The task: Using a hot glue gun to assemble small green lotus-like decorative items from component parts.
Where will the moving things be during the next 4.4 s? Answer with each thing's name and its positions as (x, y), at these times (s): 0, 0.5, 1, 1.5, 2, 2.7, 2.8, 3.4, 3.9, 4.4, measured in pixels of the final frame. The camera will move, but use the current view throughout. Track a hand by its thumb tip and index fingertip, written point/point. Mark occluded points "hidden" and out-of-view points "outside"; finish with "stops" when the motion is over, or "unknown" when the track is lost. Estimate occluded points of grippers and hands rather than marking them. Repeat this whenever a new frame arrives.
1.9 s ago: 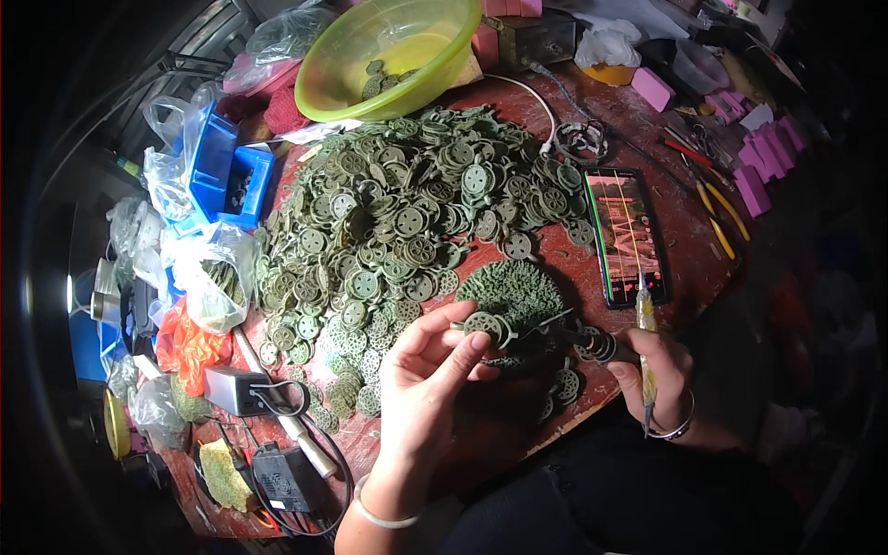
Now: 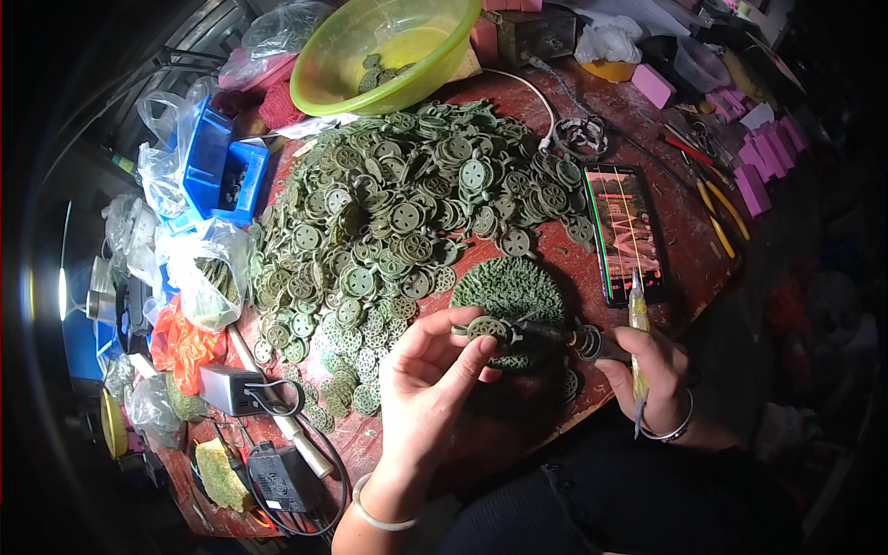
green lotus disc ornament: hidden (480, 336) (482, 336) (485, 336) (499, 344) (520, 347) (517, 347) (519, 348) (520, 348) (506, 347)

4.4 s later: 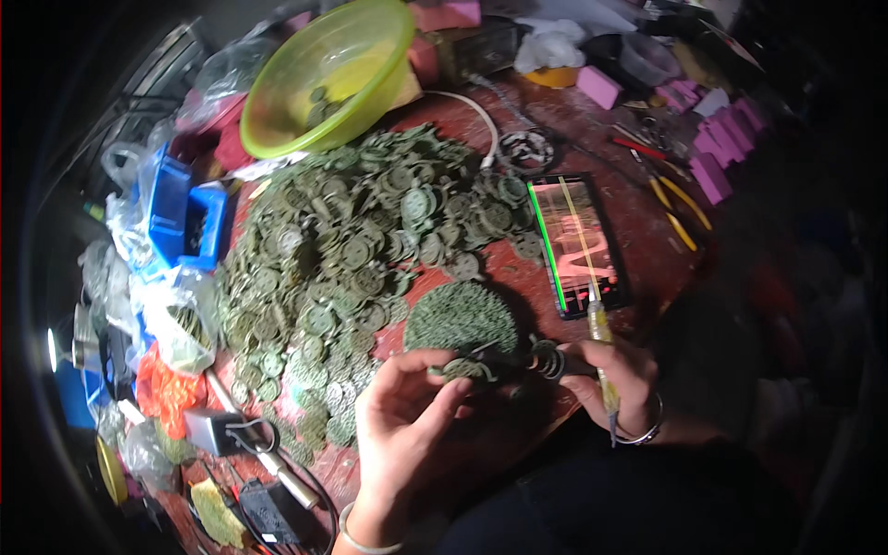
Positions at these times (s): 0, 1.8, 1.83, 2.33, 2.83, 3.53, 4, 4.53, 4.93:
black soldering iron: (547, 361) (467, 370) (466, 370) (471, 365) (472, 365) (491, 345) (593, 402) (565, 398) (490, 403)
yellow-handled pick tool: (604, 355) (540, 358) (540, 358) (544, 359) (546, 356) (571, 345) (597, 364) (600, 360) (554, 375)
green lotus disc ornament: (465, 370) (452, 388) (452, 388) (462, 385) (472, 390) (489, 391) (505, 391) (496, 399) (472, 417)
left hand: (460, 385)/(446, 355) (456, 389)/(442, 358) (456, 390)/(443, 359) (459, 399)/(442, 371) (471, 408)/(452, 381) (465, 401)/(456, 373) (479, 402)/(476, 361) (480, 412)/(476, 378) (477, 427)/(462, 396)
right hand: (558, 377)/(574, 349) (503, 401)/(504, 355) (502, 401)/(504, 355) (500, 403)/(506, 353) (504, 400)/(506, 354) (525, 377)/(531, 320) (543, 390)/(526, 363) (545, 380)/(529, 360) (506, 405)/(497, 366)

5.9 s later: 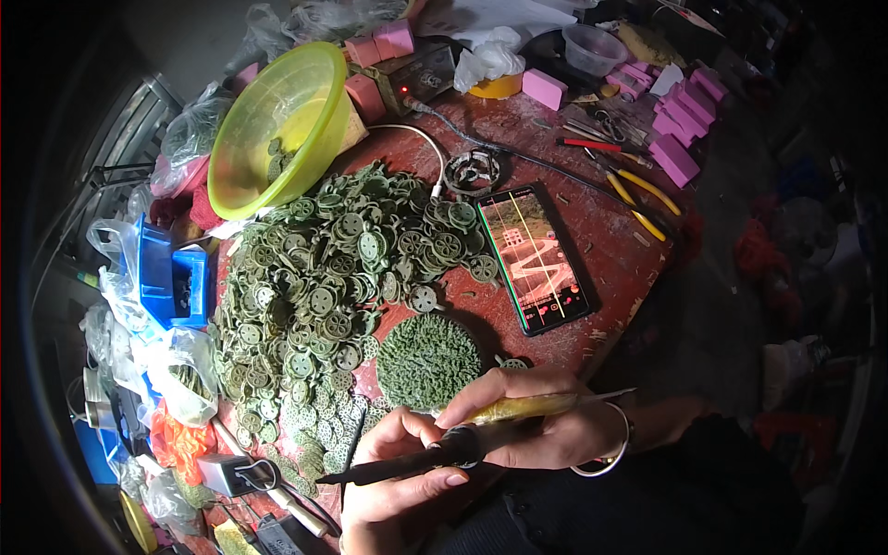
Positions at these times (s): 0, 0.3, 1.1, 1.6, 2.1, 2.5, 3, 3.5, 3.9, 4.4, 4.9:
black soldering iron: (457, 448) (461, 434) (519, 451) (499, 459) (504, 453) (513, 435) (504, 460) (511, 454) (514, 428) (585, 352) (578, 302)
yellow-handled pick tool: (527, 407) (522, 403) (557, 399) (548, 409) (546, 408) (558, 395) (552, 411) (553, 407) (561, 391) (621, 342) (614, 297)
left hand: (459, 480)/(429, 445) (448, 475)/(418, 420) (423, 482)/(426, 404) (432, 491)/(446, 416) (421, 493)/(436, 421) (411, 487)/(425, 430) (433, 490)/(444, 422) (424, 490)/(436, 422) (418, 481)/(425, 432) (426, 477)/(432, 429) unknown
right hand: (484, 456)/(449, 417) (479, 434)/(454, 390) (493, 433)/(494, 409) (485, 439)/(479, 419) (494, 439)/(485, 420) (504, 428)/(494, 407) (498, 445)/(485, 426) (490, 437)/(485, 422) (503, 417)/(497, 399) (556, 345)/(559, 330) (582, 285)/(579, 270)

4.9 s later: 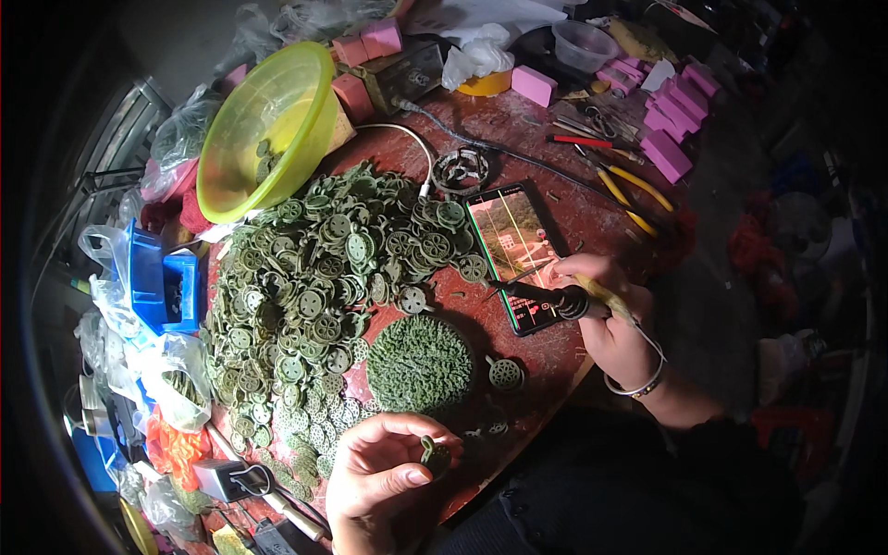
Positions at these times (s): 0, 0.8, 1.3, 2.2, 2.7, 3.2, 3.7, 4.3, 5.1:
black soldering iron: (569, 301) (581, 290) (591, 289) (533, 449) (545, 431) (550, 425) (564, 404) (521, 433) (547, 404)
yellow-handled pick tool: (605, 296) (615, 291) (624, 289) (554, 404) (559, 394) (560, 390) (560, 376) (535, 396) (530, 382)
green lotus disc ornament: (434, 457) (435, 456) (435, 456) (460, 473) (452, 473) (447, 474) (442, 466) (441, 428) (443, 429)
right hand: (572, 284)/(569, 268) (581, 280)/(572, 261) (582, 278)/(577, 261) (496, 446)/(478, 433) (498, 440)/(481, 422) (509, 433)/(487, 418) (514, 408)/(502, 390) (478, 424)/(478, 400) (492, 410)/(487, 394)

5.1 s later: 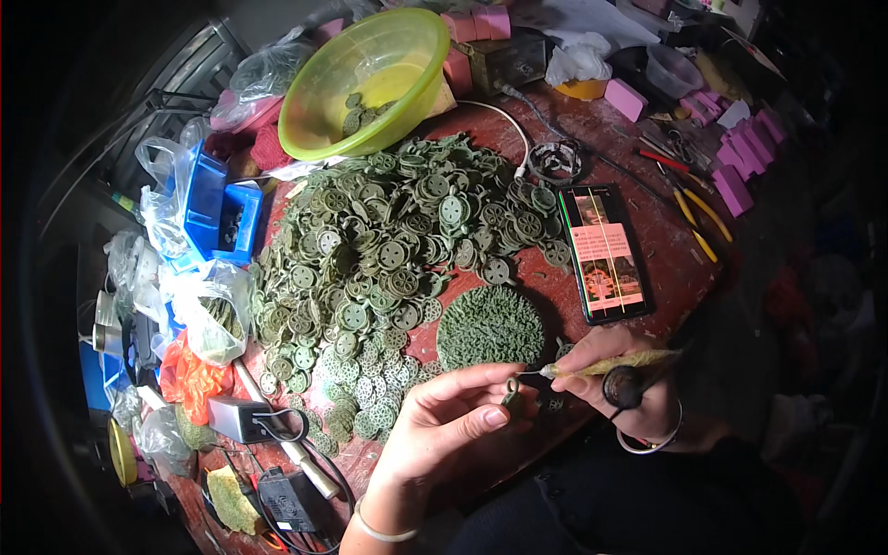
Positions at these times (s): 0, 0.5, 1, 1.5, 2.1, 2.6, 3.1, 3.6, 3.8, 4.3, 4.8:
black soldering iron: (622, 388) (605, 417) (596, 406) (588, 389) (570, 417) (596, 414) (602, 391) (588, 412) (592, 419) (586, 419) (671, 343)
yellow-handled pick tool: (610, 365) (621, 379) (621, 370) (620, 364) (611, 378) (622, 379) (627, 365) (614, 378) (618, 383) (613, 383) (680, 330)
green lotus disc ornament: (513, 400) (516, 400) (514, 401) (496, 397) (499, 411) (494, 403) (488, 402) (510, 411) (510, 414) (507, 414) (503, 409)
left hand: (501, 418)/(510, 365) (504, 423)/(510, 371) (503, 421)/(509, 371) (477, 388)/(497, 369) (500, 418)/(516, 387) (477, 394)/(491, 371) (475, 398)/(477, 364) (496, 416)/(504, 367) (495, 415)/(503, 369) (487, 412)/(498, 368) (486, 412)/(498, 365)
right hand: (568, 387)/(569, 369) (558, 398)/(569, 381) (566, 394)/(568, 375) (572, 379)/(568, 356) (560, 399)/(558, 379) (572, 394)/(573, 371) (574, 384)/(573, 357) (560, 398)/(561, 375) (563, 403)/(561, 376) (558, 403)/(556, 374) (647, 322)/(641, 305)

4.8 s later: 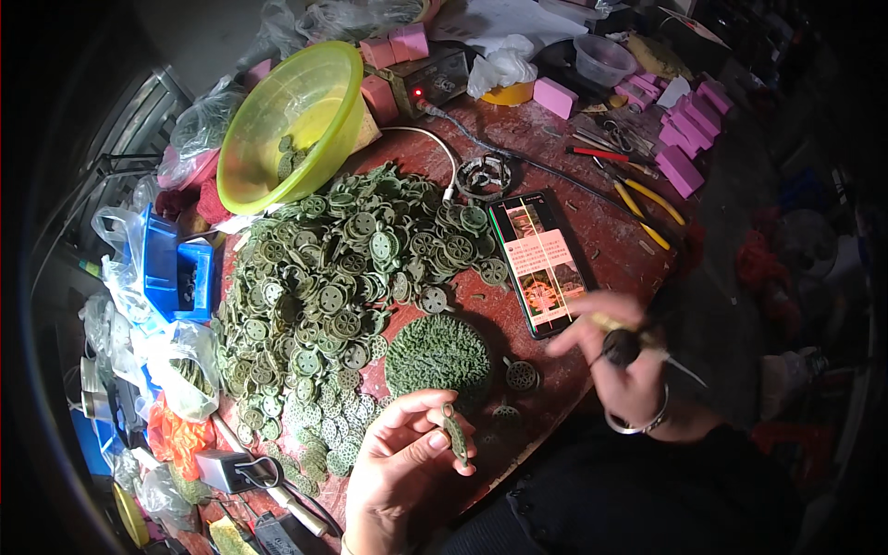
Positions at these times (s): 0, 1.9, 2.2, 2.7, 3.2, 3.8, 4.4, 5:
black soldering iron: (620, 347) (567, 443) (572, 435) (592, 422) (563, 387) (490, 385) (538, 372) (534, 372)
yellow-handled pick tool: (627, 333) (573, 405) (577, 400) (569, 395) (568, 373) (541, 368) (572, 359) (590, 358)
green lotus disc ornament: (455, 436) (474, 468) (472, 463) (479, 431) (474, 412) (485, 402) (525, 391) (525, 391)
left hand: (438, 441)/(444, 393) (463, 466)/(472, 423) (459, 465)/(469, 423) (455, 436)/(463, 392) (452, 422)/(452, 384) (460, 425)/(458, 392) (441, 413)/(435, 395) (366, 388)/(352, 368)
right hand: (590, 330)/(582, 313) (531, 437)/(518, 417) (533, 427)/(526, 409) (528, 414)/(523, 398) (521, 393)/(513, 375) (493, 394)/(477, 367) (535, 385)/(518, 359) (546, 377)/(534, 353)

